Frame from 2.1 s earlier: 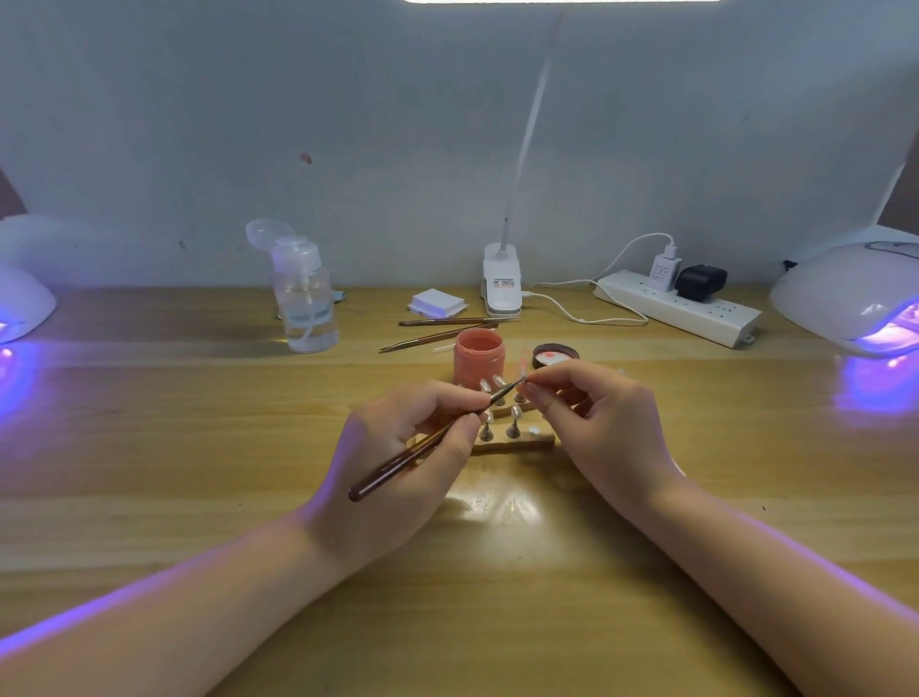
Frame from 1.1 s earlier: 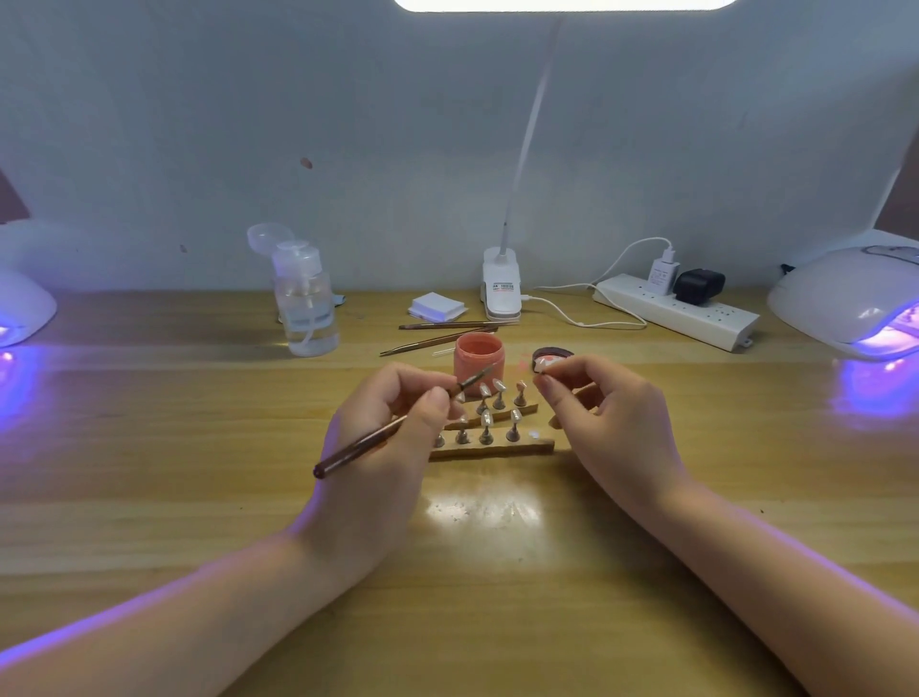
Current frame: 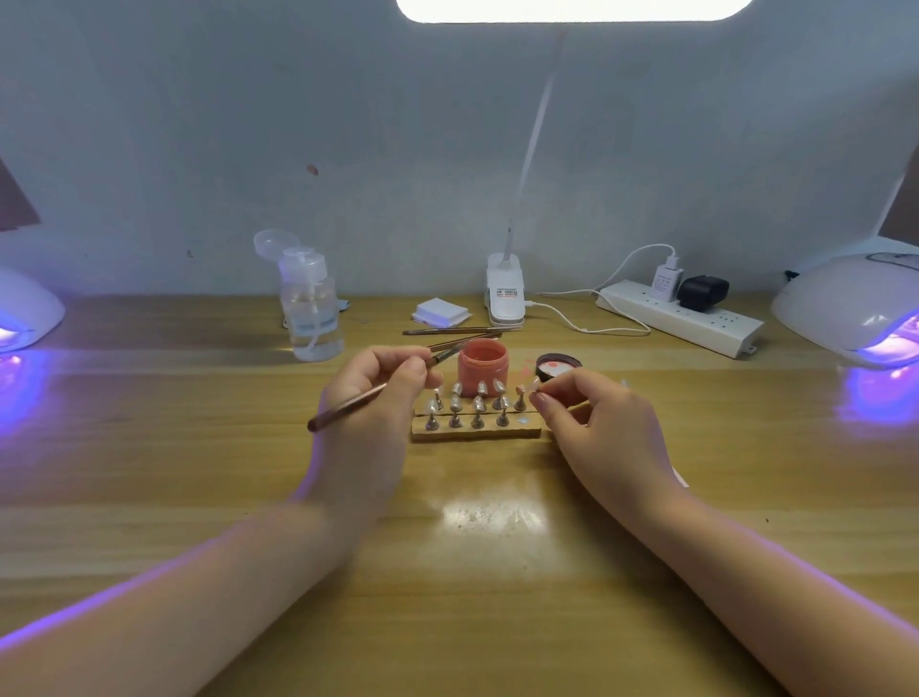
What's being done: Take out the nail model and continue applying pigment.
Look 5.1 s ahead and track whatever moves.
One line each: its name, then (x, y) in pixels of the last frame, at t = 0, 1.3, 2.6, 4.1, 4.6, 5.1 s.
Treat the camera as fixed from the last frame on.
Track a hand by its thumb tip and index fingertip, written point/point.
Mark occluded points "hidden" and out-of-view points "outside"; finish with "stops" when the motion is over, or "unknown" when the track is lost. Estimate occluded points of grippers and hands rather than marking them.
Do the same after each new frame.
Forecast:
brown-handled nail brush: (391, 385) (459, 307) (449, 430) (460, 441) (454, 450) (456, 436)
left hand: (417, 360)/(435, 357) (481, 327)/(471, 324) (486, 411)/(497, 393) (496, 421)/(509, 399) (487, 421)/(506, 415) (495, 416)/(504, 402)

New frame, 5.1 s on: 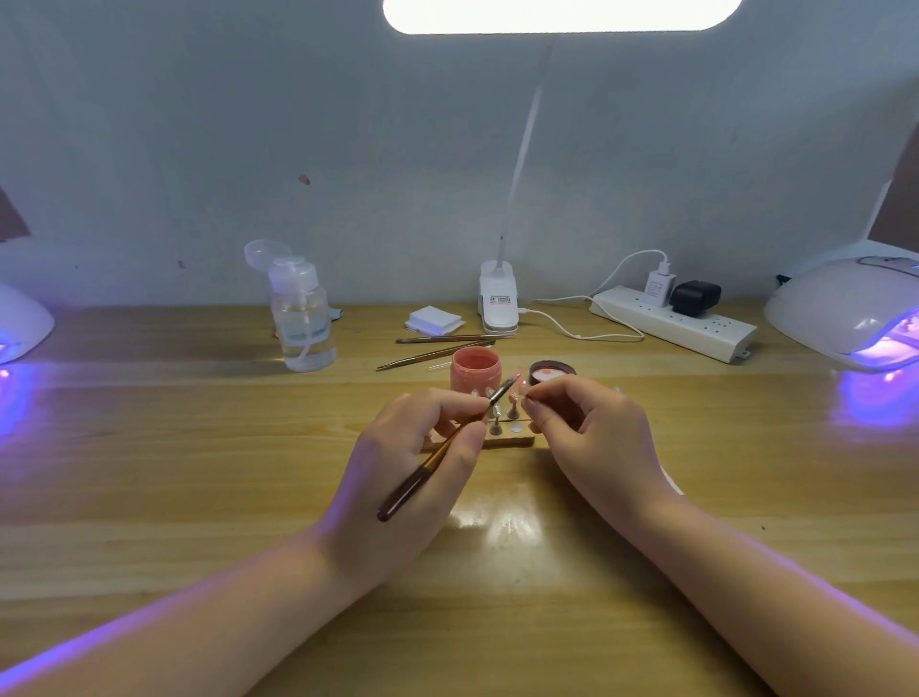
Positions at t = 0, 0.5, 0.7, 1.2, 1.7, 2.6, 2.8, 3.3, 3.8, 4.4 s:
brown-handled nail brush: (447, 447) (438, 457) (406, 419) (404, 412) (420, 420) (386, 348) (414, 301) (465, 312) (455, 313) (388, 311)
nail tip on small metal stand: (524, 392) (531, 393) (540, 391) (517, 420) hidden hidden hidden hidden hidden hidden
nail tip on small metal stand: (495, 421) (495, 421) (495, 421) (495, 421) (495, 421) (511, 417) (514, 415) stops
left hand: (485, 426)/(495, 411) (473, 430)/(487, 427) (431, 393)/(446, 384) (431, 387)/(440, 377) (453, 398)/(463, 382) (427, 348)/(440, 335) (435, 302)/(447, 308) (468, 326)/(461, 334) (464, 330)/(461, 341) (398, 309)/(401, 323)
right hand: (528, 401)/(522, 394) (532, 399)/(527, 393) (536, 396)/(532, 398) (513, 415)/(512, 411) (512, 416)/(515, 419) (511, 419)/(515, 423) (514, 426)/(520, 426) (508, 425)/(504, 423) stops

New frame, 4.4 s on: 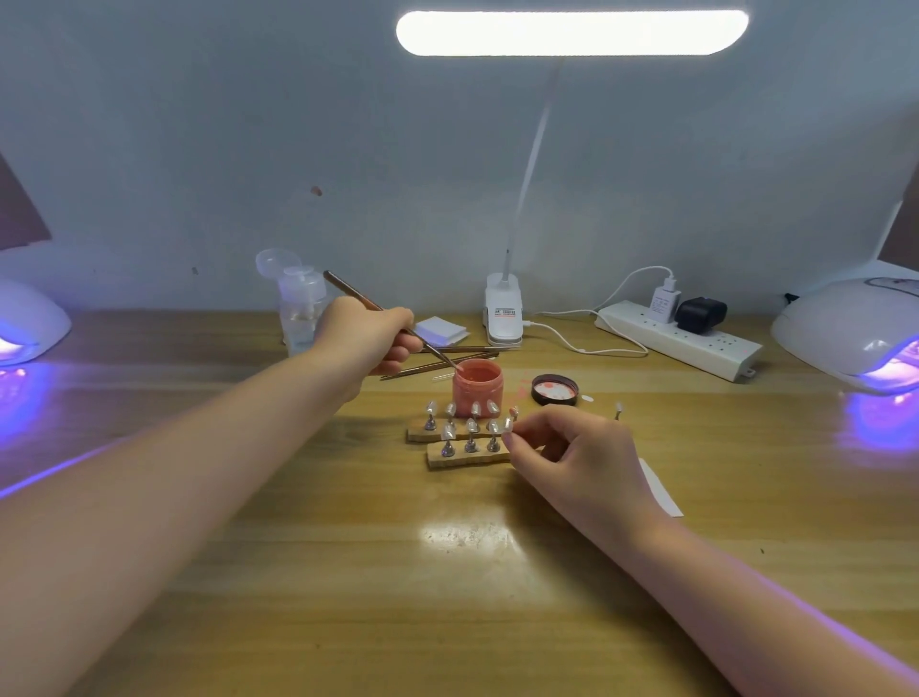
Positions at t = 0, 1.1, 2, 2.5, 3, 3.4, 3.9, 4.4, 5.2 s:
brown-handled nail brush: (393, 322) (427, 473) (419, 479) (426, 466) (408, 485) (400, 440) (468, 319) (431, 303) (368, 340)
left hand: (403, 320)/(406, 334) (465, 453)/(482, 440) (460, 450)/(477, 442) (465, 443)/(477, 431) (450, 452)/(470, 452) (450, 423)/(459, 422) (476, 333)/(472, 336) (440, 308)/(439, 317) (382, 325)/(395, 333)
right hand: (507, 438)/(507, 438) (515, 427)/(511, 420) stops

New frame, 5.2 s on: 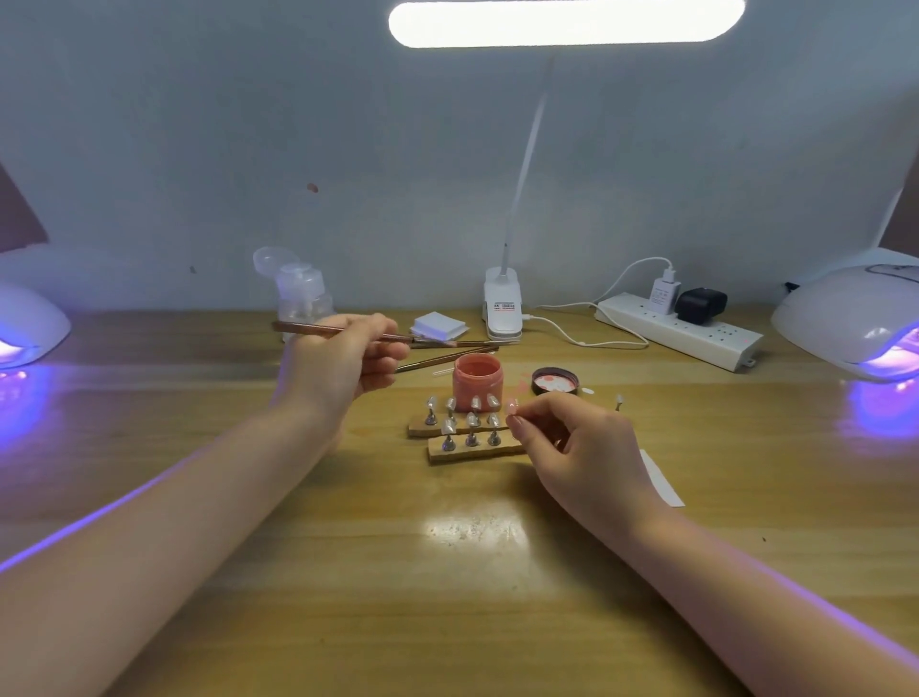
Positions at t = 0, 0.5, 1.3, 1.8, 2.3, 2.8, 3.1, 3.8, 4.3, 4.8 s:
brown-handled nail brush: (366, 336) (429, 440) (421, 459) (414, 443) (426, 457) (417, 444) (403, 430) (420, 427) stops
nail tip on small metal stand: (513, 411) (513, 411) (513, 412) (514, 409) (516, 409) (519, 405) (531, 373) (525, 364) stops
left hand: (380, 321)/(394, 329) (463, 424)/(479, 410) (458, 428)/(476, 431) (451, 418)/(471, 418) (467, 437)/(483, 427) (459, 422)/(471, 413) (443, 402)/(465, 391) (458, 403)/(477, 382) unknown
right hand: (512, 420)/(509, 417) (516, 419)/(511, 411) (516, 417)/(512, 410) (514, 415)/(511, 410) (518, 415)/(513, 411) (516, 416)/(510, 408) (530, 389)/(526, 377) (526, 377)/(523, 367) (526, 377)/(520, 372) (518, 382)/(513, 379)

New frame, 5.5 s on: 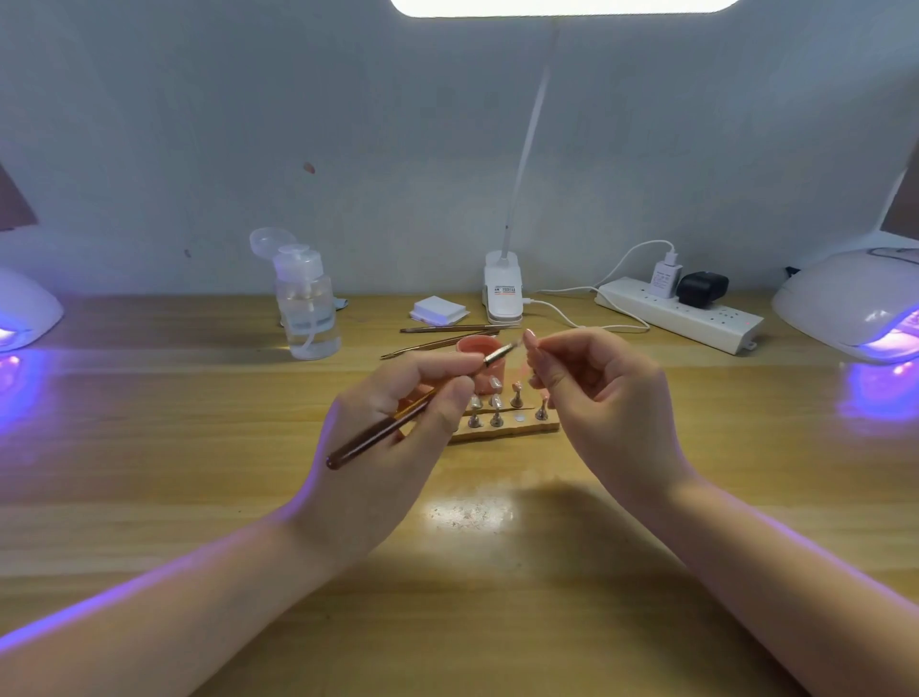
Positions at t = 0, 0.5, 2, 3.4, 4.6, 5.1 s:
brown-handled nail brush: (424, 402) (414, 400) (378, 397) (409, 402) (465, 307) (394, 301)
wooden nail stand base: (495, 427) (495, 427) (495, 427) (506, 431) (514, 424) (514, 424)
nail tip on small metal stand: (530, 343) (531, 346) (531, 371) hidden hidden hidden
left hand: (468, 380)/(488, 362) (451, 373)/(475, 361) (404, 373)/(433, 372) (441, 383)/(462, 381) (467, 326)/(462, 325) (408, 304)/(418, 313)
right hand: (528, 357)/(526, 349) (533, 359)/(532, 348) (529, 381)/(527, 381) (505, 405)/(509, 411) (507, 413)/(508, 416) (506, 413)/(508, 411)

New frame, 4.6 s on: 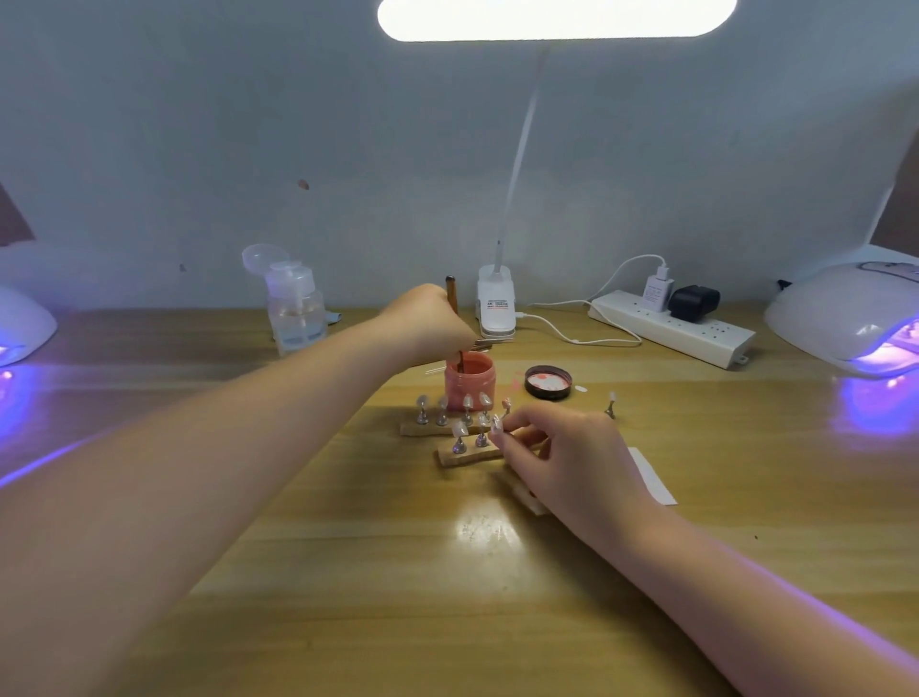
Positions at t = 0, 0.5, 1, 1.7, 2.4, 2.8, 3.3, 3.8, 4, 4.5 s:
brown-handled nail brush: (455, 323) (385, 317) (368, 320) (437, 442) (425, 428) (426, 439) (417, 433) (382, 322) (436, 302) (425, 302)
nail tip on small metal stand: (497, 428) (499, 428) (506, 395) (524, 367) (521, 373) (519, 372) (522, 371) (504, 406) (506, 405) (498, 410)
left hand: (458, 342)/(452, 342) (399, 320)/(408, 330) (387, 306)/(415, 305) (478, 421)/(498, 399) (467, 403)/(484, 389) (472, 411)/(488, 399) (461, 404)/(481, 388) (427, 320)/(435, 337) (450, 314)/(452, 318) (436, 310)/(436, 319)
right hand: (497, 431)/(498, 433) (495, 431)/(497, 428) (505, 404)/(505, 397) (522, 379)/(524, 369) (517, 380)/(517, 370) (513, 385)/(517, 379) (514, 381)/(520, 379) (502, 416)/(500, 413) (505, 415)/(507, 413) (499, 419)/(501, 418)

